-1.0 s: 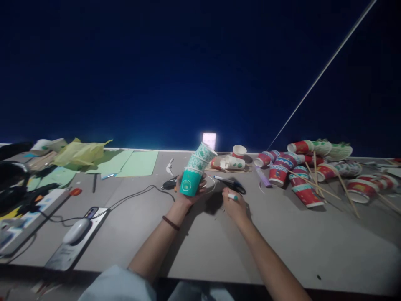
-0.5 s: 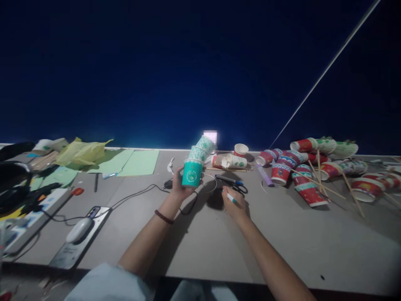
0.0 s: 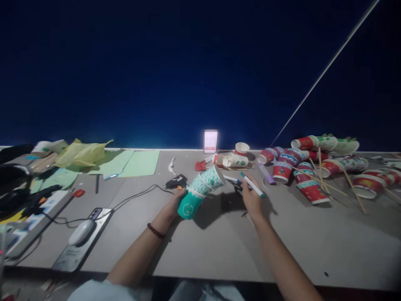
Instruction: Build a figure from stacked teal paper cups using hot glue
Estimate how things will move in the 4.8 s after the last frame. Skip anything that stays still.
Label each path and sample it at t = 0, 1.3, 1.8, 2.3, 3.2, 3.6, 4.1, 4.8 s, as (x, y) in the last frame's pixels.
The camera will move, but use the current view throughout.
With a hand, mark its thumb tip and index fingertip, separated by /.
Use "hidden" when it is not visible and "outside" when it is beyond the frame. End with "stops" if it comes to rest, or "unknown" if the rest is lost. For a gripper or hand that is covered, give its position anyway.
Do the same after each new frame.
stacked teal paper cup figure: (199, 191) (197, 194) (196, 192) (205, 203) (210, 192) (210, 191) (212, 196) (212, 196)
white marker with teal cap: (252, 185) (238, 174) (241, 176) stops
cut red paper cup: (220, 160) (220, 160) (220, 160) (220, 160) (220, 155) (218, 147) (208, 172) (196, 173)
left hand: (186, 187)/(200, 191) (192, 191)/(200, 195) (189, 190)/(200, 193) (200, 201)/(206, 192) (204, 194)/(203, 187) (200, 188)/(199, 180) (206, 183)/(201, 166) (198, 182)/(190, 172)
right hand: (245, 181)/(242, 175) (241, 174)/(231, 171) unknown

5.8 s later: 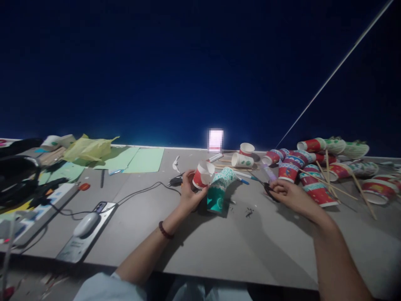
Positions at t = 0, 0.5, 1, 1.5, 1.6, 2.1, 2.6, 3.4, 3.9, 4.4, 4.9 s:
cut red paper cup: (203, 175) (202, 175) (207, 179) (206, 182) (207, 182) (206, 182) (206, 184) (213, 189) (204, 181) (199, 166) (195, 156)
black-handled scissors: (267, 187) (228, 198) (224, 197) (223, 199) (223, 199) (224, 198) (226, 197) (229, 197) (231, 195) (259, 179) (259, 185)
left hand: (207, 186)/(194, 171) (209, 188)/(194, 169) (215, 196)/(199, 173) (216, 198)/(199, 174) (216, 198)/(199, 174) (216, 199)/(198, 175) (213, 197)/(201, 175) (219, 206)/(206, 179) (213, 195)/(197, 174) (201, 172)/(192, 164) (193, 161)/(191, 155)
right hand: (263, 192)/(269, 192) (222, 202)/(231, 201) (218, 205)/(224, 201) (217, 205)/(226, 203) (217, 205)/(227, 203) (221, 203)/(228, 203) (219, 205)/(229, 203) (222, 201)/(226, 201) (225, 197)/(232, 199) (253, 179)/(259, 183) (254, 188)/(260, 189)

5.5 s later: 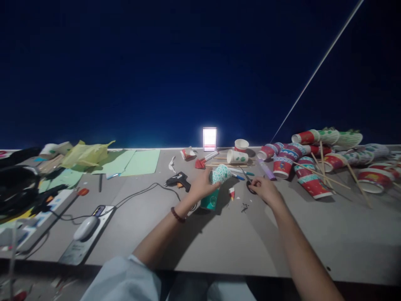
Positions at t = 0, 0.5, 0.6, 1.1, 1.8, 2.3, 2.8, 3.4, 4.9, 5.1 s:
stacked teal paper cup figure: (214, 185) (208, 200) (208, 201) (204, 202) (204, 205) (206, 205) stops
small triangular paper cutout: (232, 193) (232, 190) (232, 191) (230, 185) stops
left hand: (219, 182)/(215, 170) (215, 194)/(213, 178) (215, 196)/(213, 179) (210, 200)/(210, 183) (211, 203)/(212, 183) (212, 205)/(213, 184) stops
right hand: (249, 186)/(253, 187) (232, 198)/(229, 191) (233, 197)/(230, 191) (232, 185)/(234, 184) (231, 183)/(234, 184) (228, 184)/(233, 186) (230, 184)/(233, 184) (228, 186)/(227, 182) (224, 191)/(230, 181) (224, 191)/(229, 180)

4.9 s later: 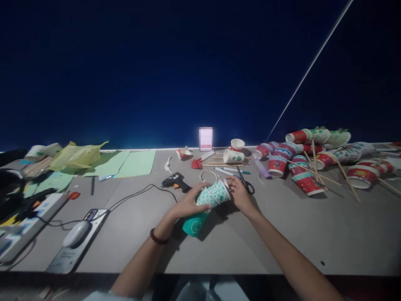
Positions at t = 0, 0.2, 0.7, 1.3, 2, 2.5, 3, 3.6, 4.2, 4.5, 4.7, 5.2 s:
stacked teal paper cup figure: (204, 204) (204, 204) (204, 205) (204, 206) (203, 206) (205, 206) (207, 193) (203, 166) stops
white marker with teal cap: (237, 171) (237, 171) (237, 171) (237, 171) (237, 171) (237, 171) (237, 171) (237, 171) (237, 171) (231, 170) (237, 169) (239, 191)
small triangular paper cutout: (227, 184) (227, 184) (228, 183) (228, 185) (227, 183) (231, 183) (233, 182) (224, 193) (227, 194) (226, 194) (226, 193) hidden
left hand: (211, 207)/(211, 185) (211, 207)/(211, 185) (210, 206)/(210, 184) (209, 207)/(211, 185) (209, 207)/(211, 185) (209, 202)/(210, 186) (210, 188)/(205, 178) (207, 164)/(204, 155) (233, 211)/(236, 202) (231, 211)/(232, 208) (230, 213)/(231, 210) (231, 203)/(227, 197)
right hand: (221, 190)/(227, 180) (221, 190)/(226, 179) (225, 184)/(229, 179) (228, 183)/(228, 179) (227, 185)/(225, 177) (230, 181)/(231, 175) (235, 182)/(233, 178) (228, 190)/(223, 188) (241, 171)/(233, 168) (237, 171)/(233, 172) (238, 170)/(234, 169) (238, 184)/(243, 182)

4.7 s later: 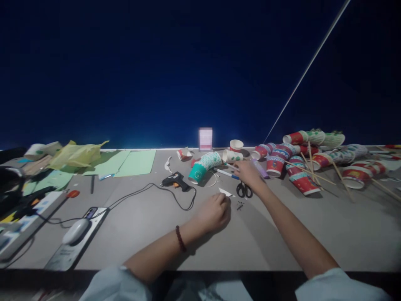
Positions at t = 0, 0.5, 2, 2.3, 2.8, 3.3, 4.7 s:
white marker with teal cap: (236, 168) (237, 186) (232, 180) (230, 179) (230, 180) (230, 179) (234, 178)
left hand: (228, 211)/(230, 209) (229, 201)/(225, 195) (230, 207)/(226, 206) (229, 209)/(227, 205) (229, 209)/(226, 204) (229, 209)/(227, 207) (227, 210)/(226, 208)
right hand: (237, 170)/(233, 169) (237, 182)/(242, 181) (224, 177)/(228, 183) (222, 178)/(227, 186) (222, 179)/(227, 187) (223, 181)/(228, 188) (229, 178)/(233, 186)

